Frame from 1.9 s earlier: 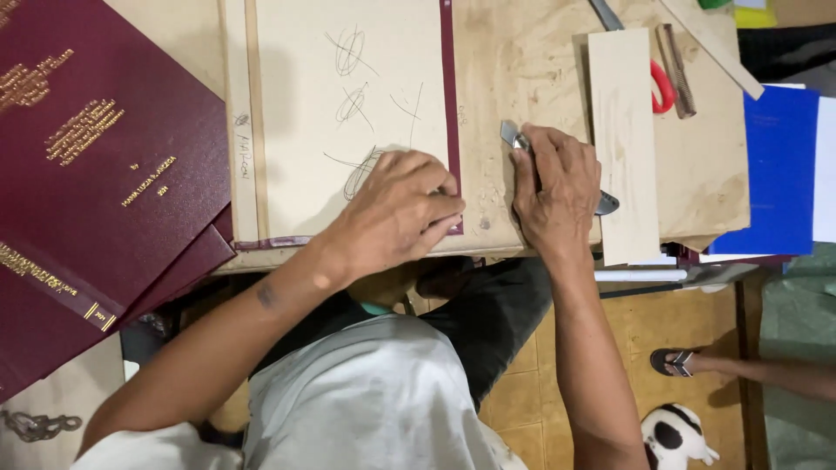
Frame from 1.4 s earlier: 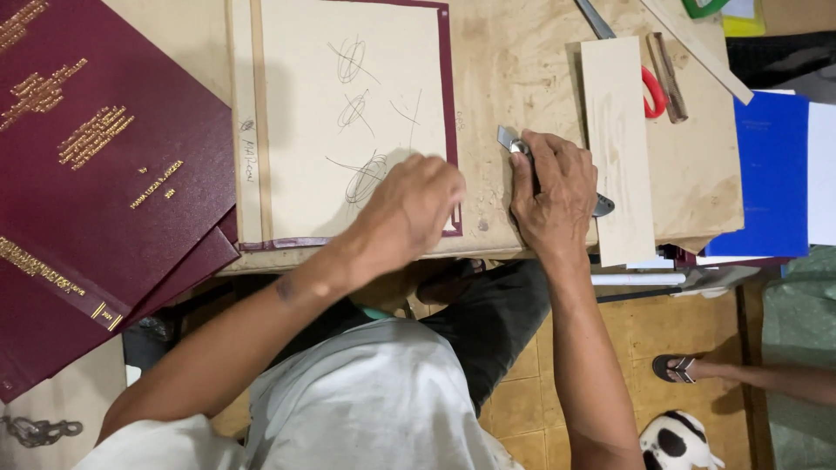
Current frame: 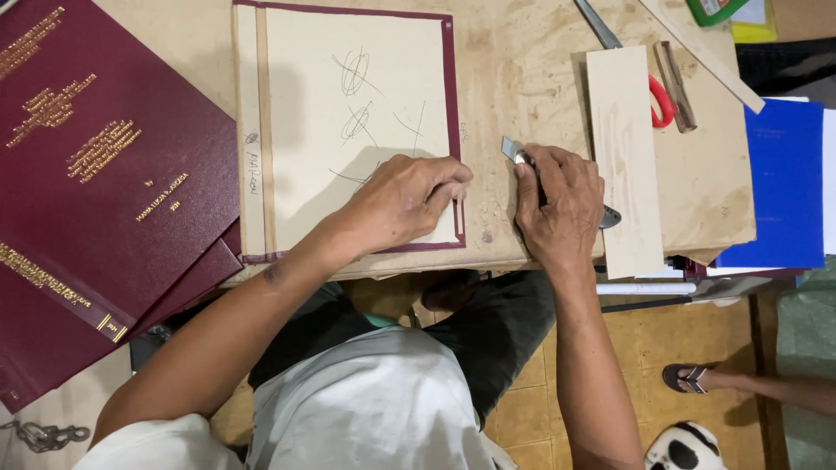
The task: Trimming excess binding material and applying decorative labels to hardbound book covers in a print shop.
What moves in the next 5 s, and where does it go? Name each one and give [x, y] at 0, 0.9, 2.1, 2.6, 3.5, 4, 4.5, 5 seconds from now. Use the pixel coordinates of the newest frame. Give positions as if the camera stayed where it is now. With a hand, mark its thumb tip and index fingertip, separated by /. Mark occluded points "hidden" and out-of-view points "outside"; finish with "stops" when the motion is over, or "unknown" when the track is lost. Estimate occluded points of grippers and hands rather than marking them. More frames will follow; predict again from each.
thin strip of binding material: [460, 198] [455, 175] hidden [456, 101] outside outside outside [396, 94]
left hand: [454, 186]/[467, 186] [447, 166]/[462, 152] [463, 215]/[478, 210] [442, 90]/[470, 84] outside outside outside [427, 76]/[442, 57]
right hand: [522, 161]/[525, 145] [521, 164]/[527, 145] [514, 163]/[530, 144] [437, 242]/[445, 208] [438, 242]/[446, 208] [438, 242]/[446, 211] [441, 241]/[449, 210] [473, 194]/[510, 123]

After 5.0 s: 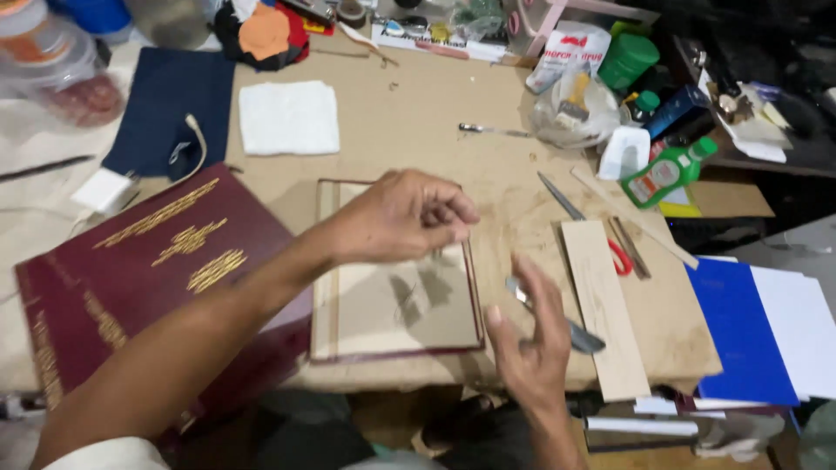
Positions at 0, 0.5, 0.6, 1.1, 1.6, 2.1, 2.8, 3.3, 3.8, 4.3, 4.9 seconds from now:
red and black handled scissors: [604, 238] [604, 238] [604, 238] [604, 238] [600, 232] [594, 230] [578, 367] [480, 468] stops
thin strip of binding material: [444, 245] [427, 364] [421, 370] [422, 375] [419, 375] [416, 375] [422, 391] [453, 387] [449, 397] stops
left hand: [466, 237]/[473, 227] [394, 352]/[406, 323] [403, 382]/[412, 349] [409, 370]/[418, 368] [426, 364]/[429, 375] [408, 379]/[416, 380] [419, 385]/[422, 390] [446, 387]/[446, 395] [444, 386]/[445, 393] [443, 389]/[443, 397] [440, 393]/[440, 402]
right hand: [492, 312]/[515, 266] [440, 363]/[430, 359] [439, 369]/[429, 363] [497, 352]/[496, 338] [620, 262]/[612, 248] [622, 267]/[609, 245] [571, 401]/[542, 415] outside outside outside outside

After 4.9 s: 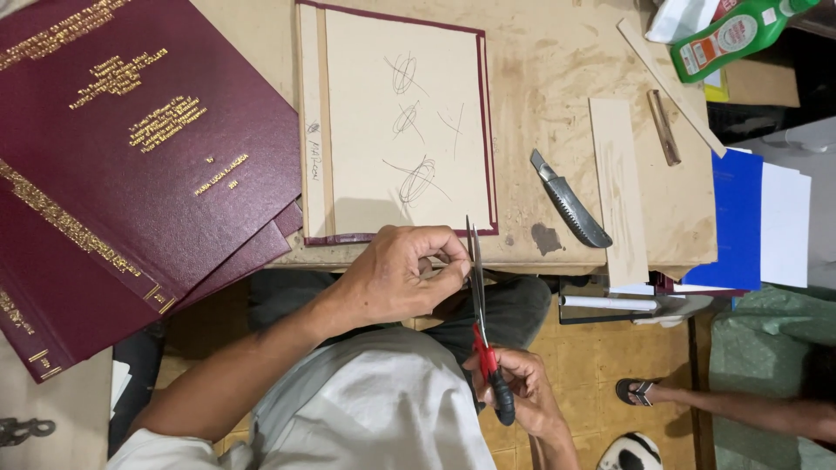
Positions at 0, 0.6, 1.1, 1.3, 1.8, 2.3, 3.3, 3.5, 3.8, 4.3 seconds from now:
maroon hardbound book cover with gold lettering: [397, 127] [397, 127] [405, 125] [397, 125] [326, 131] [371, 118] [348, 195] [353, 197] [431, 155] [445, 129]
red and black handled scissors: [481, 332] [561, 298] [631, 175] [629, 184] stops
thin strip of binding material: [466, 272] [403, 257] hidden hidden hidden hidden hidden hidden hidden [377, 328]
left hand: [461, 269]/[460, 277] [428, 257]/[433, 257] [335, 242]/[340, 246] [329, 241]/[335, 244] [305, 294]/[312, 292] [280, 262]/[285, 252] [314, 356]/[318, 357] [324, 341]/[329, 344] [363, 362]/[371, 360] [368, 331]/[377, 324]
right hand: [480, 388]/[466, 370] [560, 327]/[559, 305] [590, 219]/[584, 193] [511, 195]/[516, 172] [488, 183]/[482, 135] [494, 222]/[504, 170] [468, 300]/[458, 303] [410, 297]/[405, 297] [525, 206]/[516, 178] [553, 236]/[517, 230]

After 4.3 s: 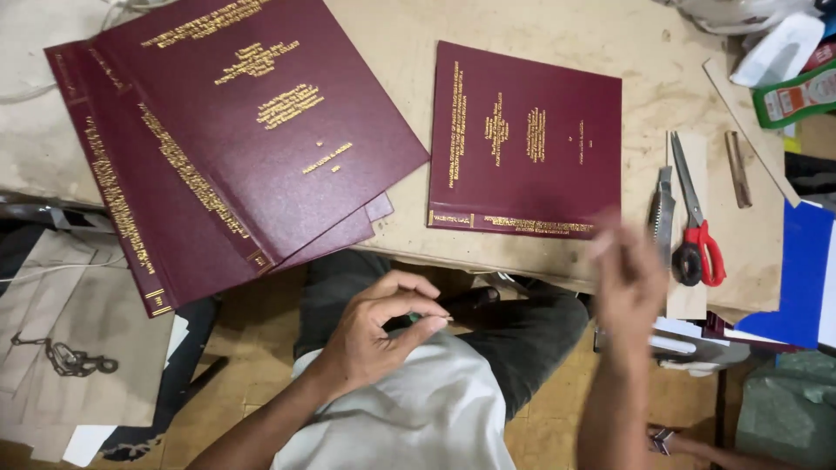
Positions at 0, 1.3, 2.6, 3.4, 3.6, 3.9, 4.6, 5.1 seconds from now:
thin strip of binding material: [447, 319] [482, 300] [494, 289] [484, 315] [482, 304] [479, 284] [486, 292] [606, 230]
left hand: [440, 320]/[445, 315] [478, 304]/[481, 297] [485, 285]/[487, 285] [469, 320]/[482, 320] [466, 315]/[477, 305] [484, 307]/[478, 274] [471, 289]/[481, 288] [409, 336]/[402, 344]
right hand: [631, 257]/[590, 248] [484, 313]/[476, 307] [506, 299]/[495, 293] [489, 325]/[483, 332] [495, 308]/[488, 312] [495, 291]/[490, 292] [496, 294]/[493, 298] [612, 233]/[603, 235]

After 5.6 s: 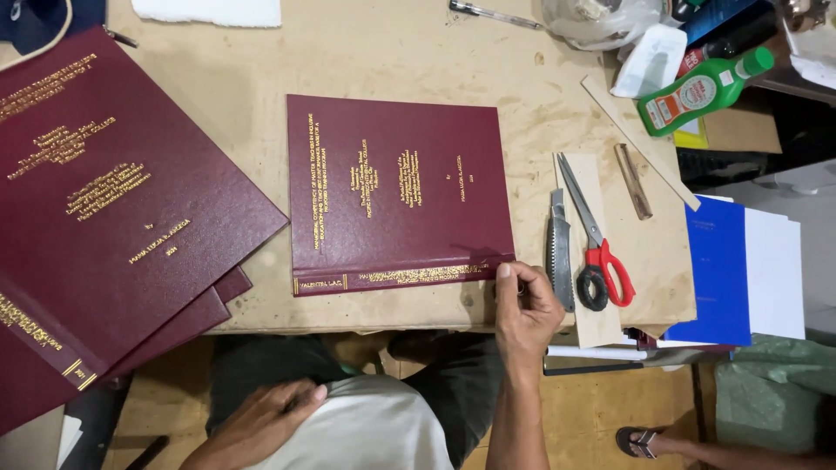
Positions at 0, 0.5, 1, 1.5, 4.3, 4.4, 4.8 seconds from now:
maroon hardbound book cover with gold lettering: [400, 193] [400, 193] [400, 193] [400, 193] [400, 193] [400, 193] [389, 247]
thin strip of binding material: [494, 268] [493, 266] [493, 267] [492, 267] [520, 260] stops
left hand: [324, 392]/[310, 413] [319, 389]/[318, 385] [323, 385]/[320, 385] [321, 385]/[323, 395] unknown
right hand: [508, 267]/[502, 268] [507, 268]/[501, 269] [508, 269]/[502, 270] [506, 268]/[500, 271] [527, 259]/[521, 263] stops

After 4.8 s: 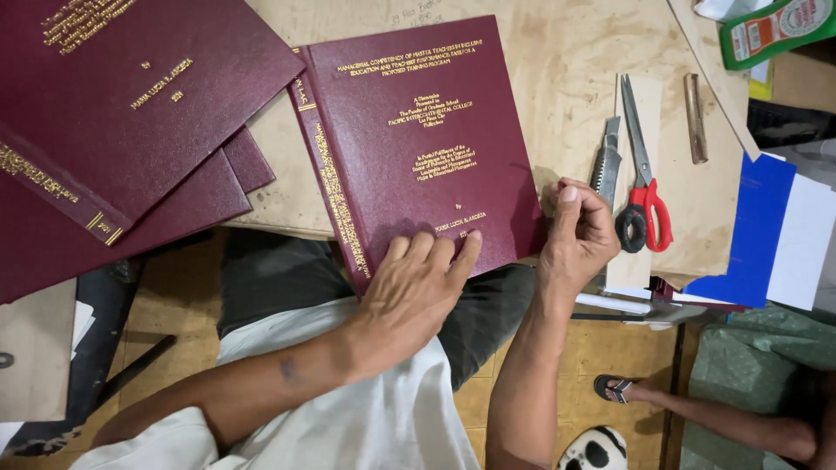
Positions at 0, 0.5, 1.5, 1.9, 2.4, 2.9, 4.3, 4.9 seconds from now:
maroon hardbound book cover with gold lettering: [421, 157] [422, 159] [424, 156] [437, 161] [447, 159] [465, 153] [453, 118] [454, 116]
thin strip of binding material: [560, 187] [558, 187] [557, 186] [547, 233] [536, 286] hidden [371, 222] [368, 219]
left hand: [446, 284]/[476, 240] [404, 284]/[437, 242] [396, 295]/[437, 261] [402, 307]/[414, 296] [483, 291]/[478, 293] [346, 245]/[327, 190] [355, 256]/[355, 214] [352, 255]/[353, 209]
right hand: [567, 187]/[559, 192] [564, 187]/[556, 192] [569, 189]/[559, 193] [600, 226]/[591, 224] [550, 296]/[548, 295] [549, 262]/[545, 296] [384, 223]/[381, 231] [382, 221]/[378, 226]

